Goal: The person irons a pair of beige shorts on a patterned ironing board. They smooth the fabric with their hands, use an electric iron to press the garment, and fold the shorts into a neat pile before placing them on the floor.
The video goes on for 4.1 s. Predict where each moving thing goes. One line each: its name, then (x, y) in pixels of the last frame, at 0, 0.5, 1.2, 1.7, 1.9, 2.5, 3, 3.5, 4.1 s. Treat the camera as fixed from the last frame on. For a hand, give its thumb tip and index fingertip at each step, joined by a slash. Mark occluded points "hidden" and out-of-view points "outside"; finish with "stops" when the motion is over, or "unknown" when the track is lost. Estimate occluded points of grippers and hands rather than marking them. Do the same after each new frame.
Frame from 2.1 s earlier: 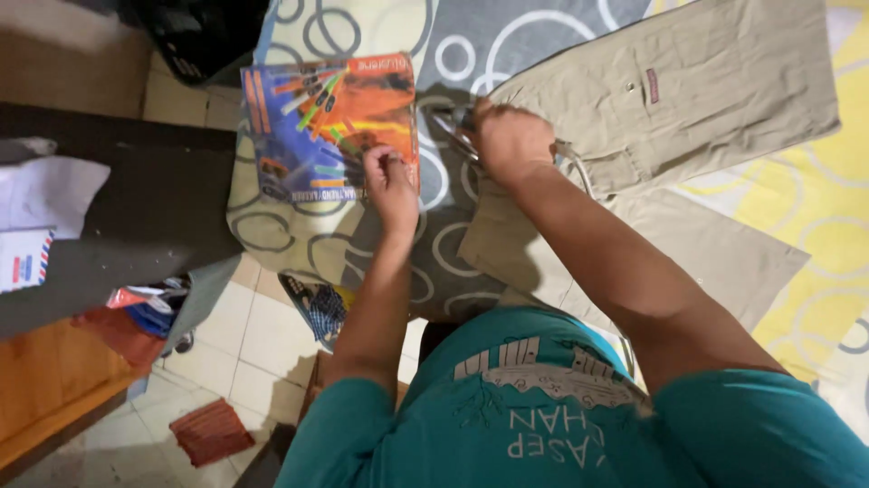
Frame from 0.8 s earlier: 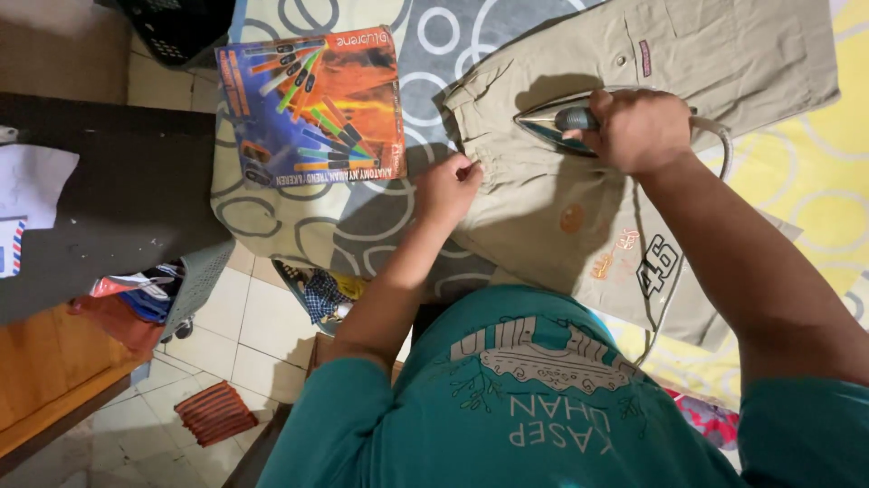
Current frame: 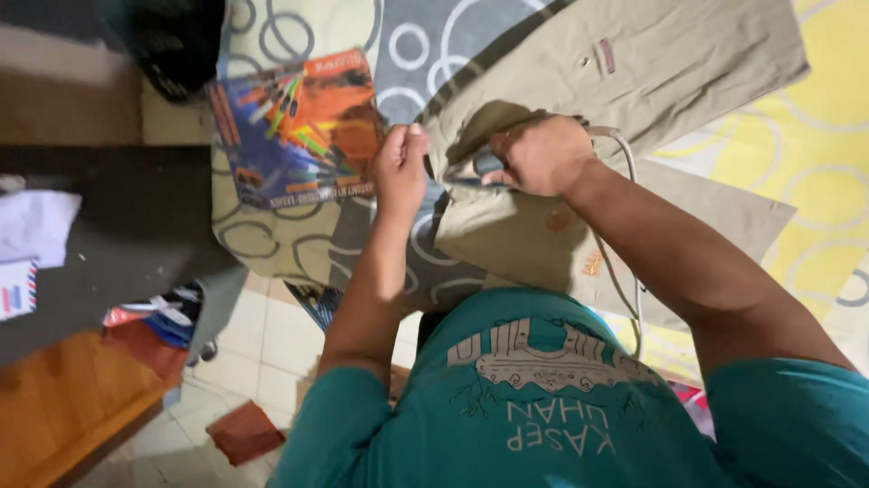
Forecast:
electric iron: (500, 169) (509, 170) (712, 83) (715, 90) (743, 100) (717, 35) (689, 23) outside (735, 1)
beige shorts: (604, 169) (605, 169) (613, 165) (613, 166) (615, 160) (596, 160) (600, 156) (596, 155) (613, 149)
left hand: (417, 131)/(427, 138) (440, 129)/(458, 113) (467, 163)/(458, 119) stops
right hand: (487, 181)/(510, 154) (510, 185)/(541, 174) (694, 83)/(755, 80) (688, 97)/(744, 92) (714, 85)/(773, 98) (708, 16)/(747, 32) outside/(727, 5) outside (707, 8)/(744, 10)

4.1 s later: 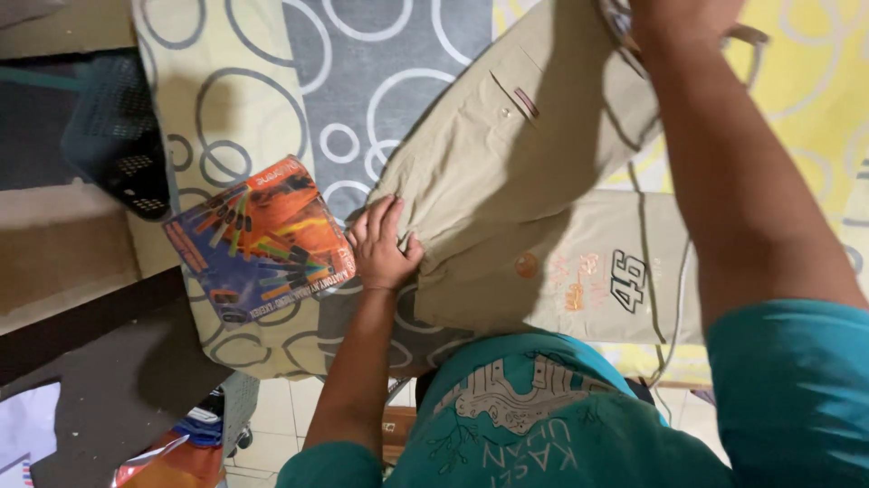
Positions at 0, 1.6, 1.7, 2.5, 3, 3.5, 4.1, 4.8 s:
electric iron: (627, 24) (772, 117) (775, 120) (794, 146) (807, 163) stops
beige shorts: (550, 197) (558, 218) (588, 227) (592, 269) (593, 264) (598, 272) (587, 265) (578, 253)
left hand: (415, 237)/(401, 202) (389, 234)/(382, 209) (405, 263)/(403, 250) (418, 294)/(424, 272) (555, 225)/(576, 201) (557, 232)/(559, 230) (561, 212)/(564, 193) (465, 220)/(449, 218)
right hand: (601, 40)/(637, 32) (795, 103)/(808, 102) (801, 177)/(812, 177) (716, 337)/(715, 312) (699, 268)/(731, 248) (714, 217)/(754, 202) (726, 200)/(728, 206) (741, 189)/(740, 198)

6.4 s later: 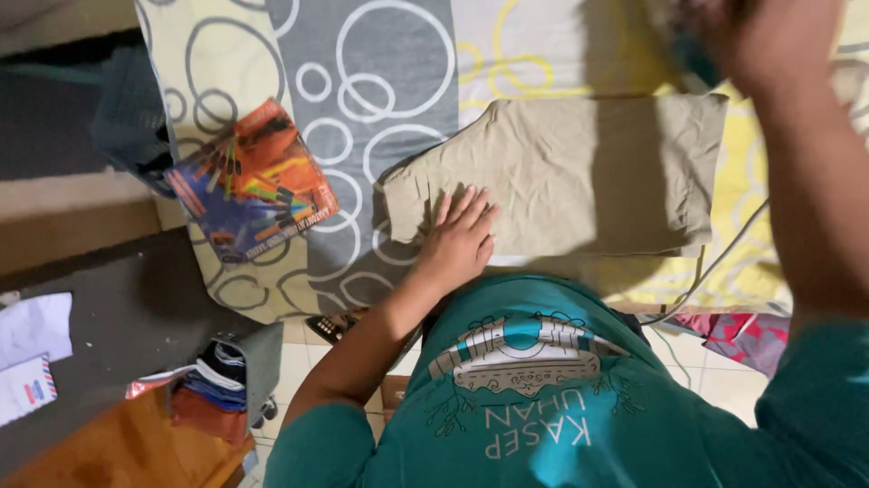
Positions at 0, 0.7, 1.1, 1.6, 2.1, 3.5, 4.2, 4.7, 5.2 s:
electric iron: hidden (544, 220) (621, 245) (617, 243) (541, 244) (509, 179) (530, 240) (498, 127) (504, 124)
left hand: (493, 239)/(499, 207) (481, 266)/(486, 223) (476, 267)/(474, 222) (425, 258)/(435, 234) (414, 255)/(419, 239) stops

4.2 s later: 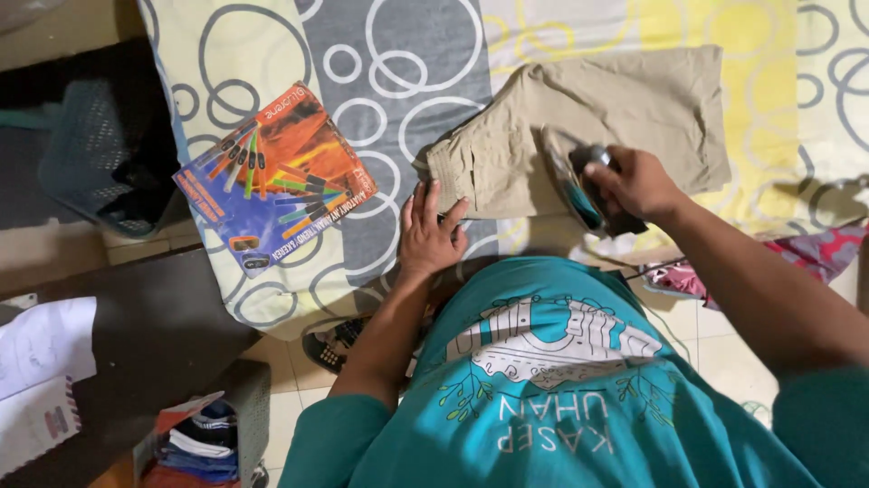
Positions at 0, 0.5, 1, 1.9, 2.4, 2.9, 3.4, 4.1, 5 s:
electric iron: (587, 183) (541, 82) (547, 78) (594, 100) (682, 103) (601, 98) (676, 84) (695, 79) (698, 113)
right hand: (583, 174)/(598, 181) (541, 51)/(563, 68) (547, 49)/(569, 66) (597, 68)/(619, 90) (685, 81)/(717, 93) (589, 108)/(632, 93) (666, 79)/(706, 84) (678, 67)/(727, 78) (711, 89)/(738, 102)

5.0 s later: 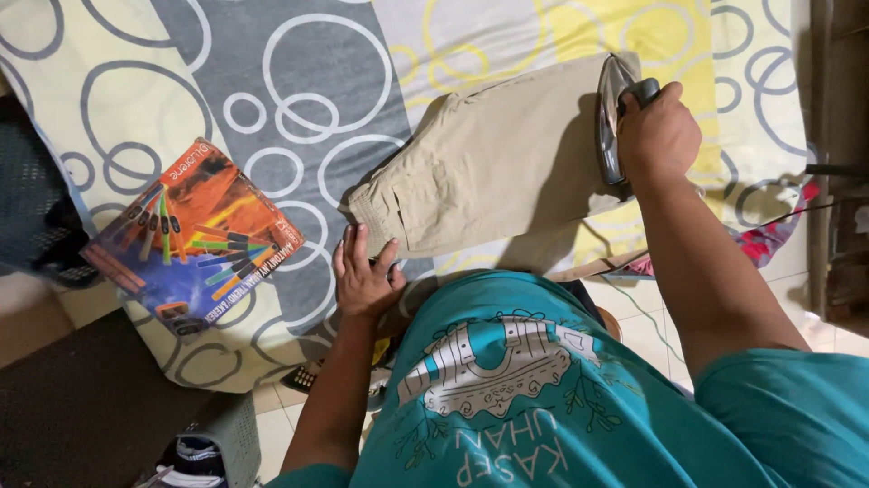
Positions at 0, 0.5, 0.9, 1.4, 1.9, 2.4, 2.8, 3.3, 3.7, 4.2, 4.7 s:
electric iron: (622, 122) (621, 122) (599, 191) (363, 216) (433, 248) (441, 240) (442, 197) (429, 165) (432, 163) (432, 178) (617, 132)
left hand: (395, 266)/(393, 237) (395, 267)/(393, 239) (395, 265)/(390, 238) (335, 282)/(315, 266) (301, 264)/(296, 257) (376, 227)/(370, 189) (375, 224)/(368, 183) stops
right hand: (632, 98)/(659, 110) (631, 95)/(656, 109) (599, 161)/(631, 171) (360, 230)/(380, 203) (430, 260)/(455, 234) (437, 247)/(463, 222) (431, 202)/(467, 188) (423, 168)/(458, 155) (423, 149)/(456, 142) (429, 164)/(459, 156) (608, 110)/(645, 118)

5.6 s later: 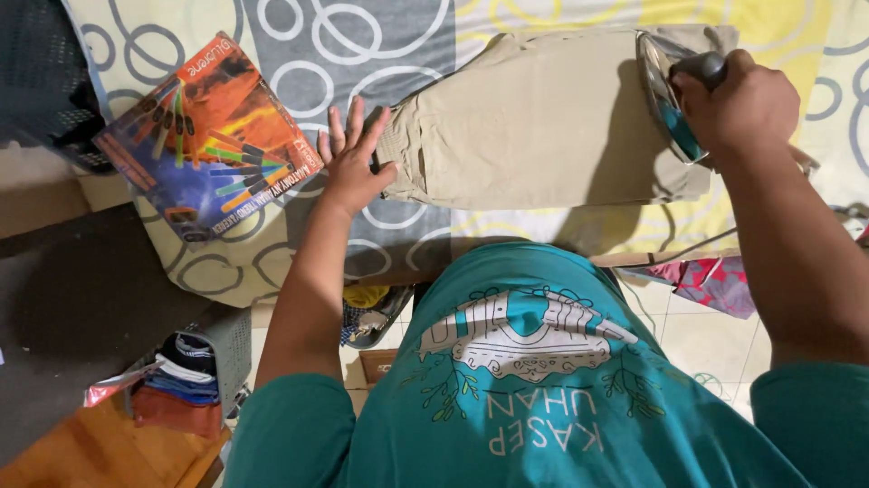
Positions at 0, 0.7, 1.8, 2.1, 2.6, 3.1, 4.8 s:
electric iron: (682, 95) (486, 134) (661, 102) (539, 183) (648, 131) (757, 108) hidden
beige shorts: (557, 122) (557, 122) (557, 122) (557, 122) (557, 122) (557, 122) (572, 140)
left hand: (395, 171)/(388, 112) (395, 170)/(388, 112) (392, 172)/(386, 113) (394, 172)/(385, 112) (390, 173)/(385, 113) (386, 174)/(385, 114) (471, 119)/(487, 106)
right hand: (677, 77)/(719, 83) (476, 147)/(508, 135) (648, 94)/(694, 97) (538, 199)/(571, 187) (645, 137)/(689, 141) (751, 106)/(809, 110) unknown

